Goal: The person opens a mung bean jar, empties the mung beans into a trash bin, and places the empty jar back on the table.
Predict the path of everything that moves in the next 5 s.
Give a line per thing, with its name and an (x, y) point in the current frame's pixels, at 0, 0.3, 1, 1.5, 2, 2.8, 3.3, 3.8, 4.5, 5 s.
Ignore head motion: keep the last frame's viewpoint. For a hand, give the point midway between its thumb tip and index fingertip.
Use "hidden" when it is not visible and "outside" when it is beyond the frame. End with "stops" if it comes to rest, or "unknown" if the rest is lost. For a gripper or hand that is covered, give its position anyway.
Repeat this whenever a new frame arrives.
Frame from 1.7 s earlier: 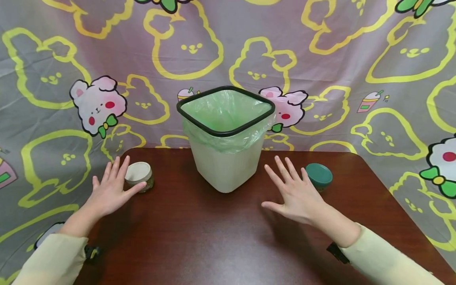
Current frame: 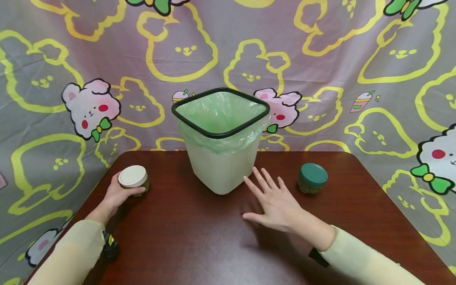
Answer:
clear mung bean jar: (135, 184) (136, 184) (129, 183) (144, 183) (162, 187) (171, 194) (177, 193) (186, 192) (197, 190) (208, 190)
white jar lid: (133, 176) (133, 176) (127, 174) (142, 175) (161, 178) (175, 186) (182, 187) (191, 185) (203, 184) (216, 182)
left hand: (132, 180) (134, 180) (127, 179) (143, 179) (162, 184) (176, 192) (180, 193) (188, 192) (200, 191) (211, 193)
right hand: (242, 197) (236, 198) (218, 201) (201, 199) (185, 192) (177, 186) (182, 182) (190, 182) (201, 183) (215, 178)

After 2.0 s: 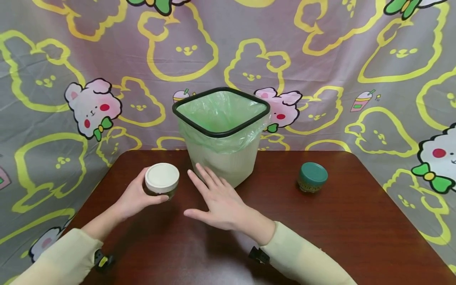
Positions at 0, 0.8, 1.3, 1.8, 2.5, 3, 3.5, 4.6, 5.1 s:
clear mung bean jar: (162, 185) (172, 192) (177, 192) (186, 190) (197, 189) (208, 189) (214, 190) (219, 188) (222, 185)
white jar lid: (162, 177) (176, 184) (182, 185) (192, 183) (204, 182) (216, 179) (223, 182) (229, 180) (232, 177)
left hand: (162, 183) (176, 191) (181, 191) (188, 191) (200, 189) (211, 192) (218, 193) (224, 192) (226, 188)
right hand: (186, 191) (178, 184) (183, 181) (190, 181) (201, 182) (215, 176) (221, 180) (227, 178) (230, 175)

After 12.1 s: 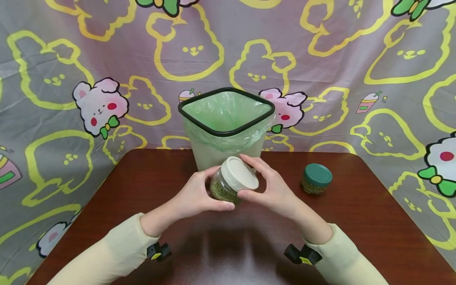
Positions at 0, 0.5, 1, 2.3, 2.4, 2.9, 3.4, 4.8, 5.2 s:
clear mung bean jar: (227, 184) (228, 185) (227, 185) (229, 189) (229, 189) (227, 194) stops
white jar lid: (239, 174) (240, 176) (240, 176) (242, 180) stops
left hand: (233, 188) (233, 187) (232, 188) (234, 192) (234, 193) (231, 201) (234, 194) stops
right hand: (237, 173) (234, 175) (235, 176) (235, 179) (235, 180) (233, 185) (237, 181) (237, 181) (235, 185)

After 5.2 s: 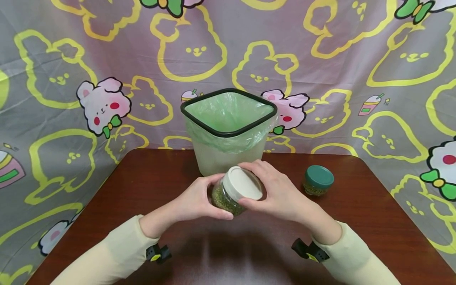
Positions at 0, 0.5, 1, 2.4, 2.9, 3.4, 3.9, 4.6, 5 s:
white jar lid: (244, 184) (244, 186) (244, 186) (245, 186) (245, 189) (245, 187) (245, 189) (258, 184) (268, 184)
right hand: (238, 185) (239, 185) (239, 184) (238, 187) (239, 189) (239, 185) (238, 188) (252, 182) (263, 184)

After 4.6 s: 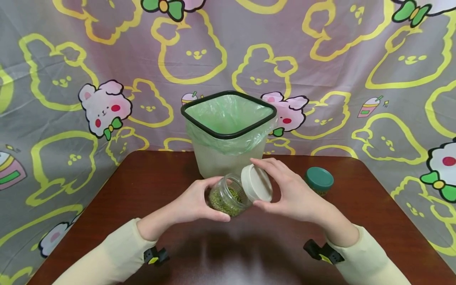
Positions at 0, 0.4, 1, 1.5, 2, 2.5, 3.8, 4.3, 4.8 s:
clear mung bean jar: (229, 196) (224, 196) (220, 196) (219, 195) (219, 194) (218, 193) (189, 179) (183, 169) (164, 135)
white jar lid: (256, 184) (267, 185) (268, 209) (268, 214) (270, 217) stops
left hand: (232, 201) (225, 201) (221, 200) (219, 200) (219, 199) (219, 198) (190, 183) (184, 171) (163, 139)
right hand: (252, 183) (263, 185) (264, 210) (266, 215) (266, 218) (260, 205) (229, 137) stops

